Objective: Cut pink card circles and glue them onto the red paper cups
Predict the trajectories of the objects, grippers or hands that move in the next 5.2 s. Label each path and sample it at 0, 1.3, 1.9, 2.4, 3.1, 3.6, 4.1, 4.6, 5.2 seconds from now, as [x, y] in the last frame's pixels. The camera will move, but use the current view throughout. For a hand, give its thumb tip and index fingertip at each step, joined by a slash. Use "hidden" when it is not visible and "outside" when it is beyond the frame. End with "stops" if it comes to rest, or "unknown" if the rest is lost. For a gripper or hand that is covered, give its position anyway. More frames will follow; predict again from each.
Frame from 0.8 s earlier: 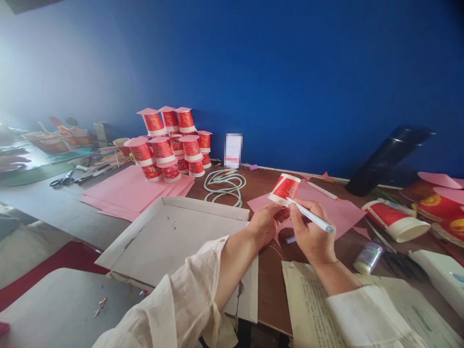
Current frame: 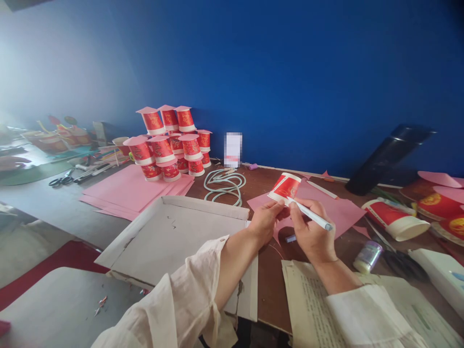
white marker pen: [310, 214] [311, 215] [309, 216] [308, 217] [309, 217] [322, 217] [316, 216] stops
left hand: [288, 199]/[290, 202] [287, 200]/[290, 204] [286, 200]/[288, 204] [285, 199]/[286, 202] [282, 201]/[283, 203] [278, 200]/[282, 199] [283, 201]/[285, 200] [285, 201]/[287, 200] [287, 200]/[288, 200]

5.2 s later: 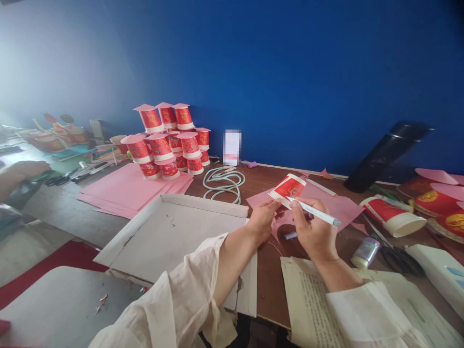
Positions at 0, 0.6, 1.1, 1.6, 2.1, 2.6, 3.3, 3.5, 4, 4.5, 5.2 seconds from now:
left hand: [285, 198]/[287, 197] [286, 197]/[286, 198] [283, 198]/[284, 198] [279, 197]/[282, 196] [278, 196]/[282, 195] [276, 196]/[282, 196] [274, 197]/[281, 196] [274, 196]/[279, 195] stops

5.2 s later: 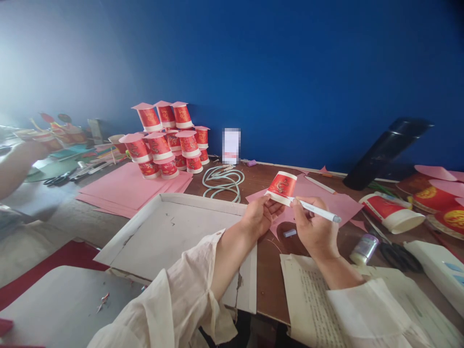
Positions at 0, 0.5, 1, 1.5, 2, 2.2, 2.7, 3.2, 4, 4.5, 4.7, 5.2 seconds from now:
white marker pen: [316, 210] [317, 210] [314, 210] [319, 212] [314, 211] [315, 212] [313, 212] [312, 211] [306, 211] [307, 211] stops
left hand: [270, 195]/[275, 193] [269, 194]/[274, 193] [267, 192]/[268, 191] [281, 193]/[282, 193] [278, 195]/[277, 196] [280, 196]/[279, 197] [283, 196]/[282, 199] [284, 196]/[282, 200] [281, 196]/[280, 199] stops
right hand: [295, 202]/[298, 202] [295, 202]/[297, 201] [292, 203]/[292, 201] [293, 204]/[298, 201] [296, 202]/[294, 194] [292, 203]/[290, 196] stops

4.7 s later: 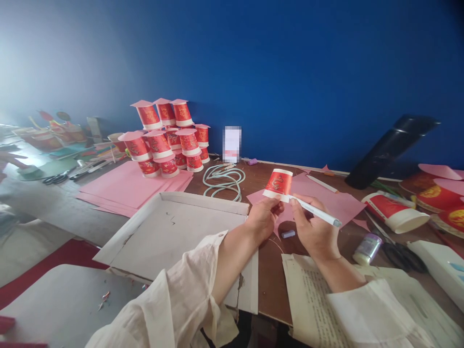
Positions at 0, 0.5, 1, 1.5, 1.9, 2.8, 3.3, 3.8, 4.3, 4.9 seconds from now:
right hand: [293, 202]/[293, 197] [292, 202]/[292, 197] [290, 202]/[290, 198] [289, 203]/[288, 198] [287, 205]/[286, 201] [298, 202]/[300, 193] [298, 198]/[302, 197] [305, 200]/[302, 192] [298, 202]/[299, 198] [295, 204]/[296, 201]

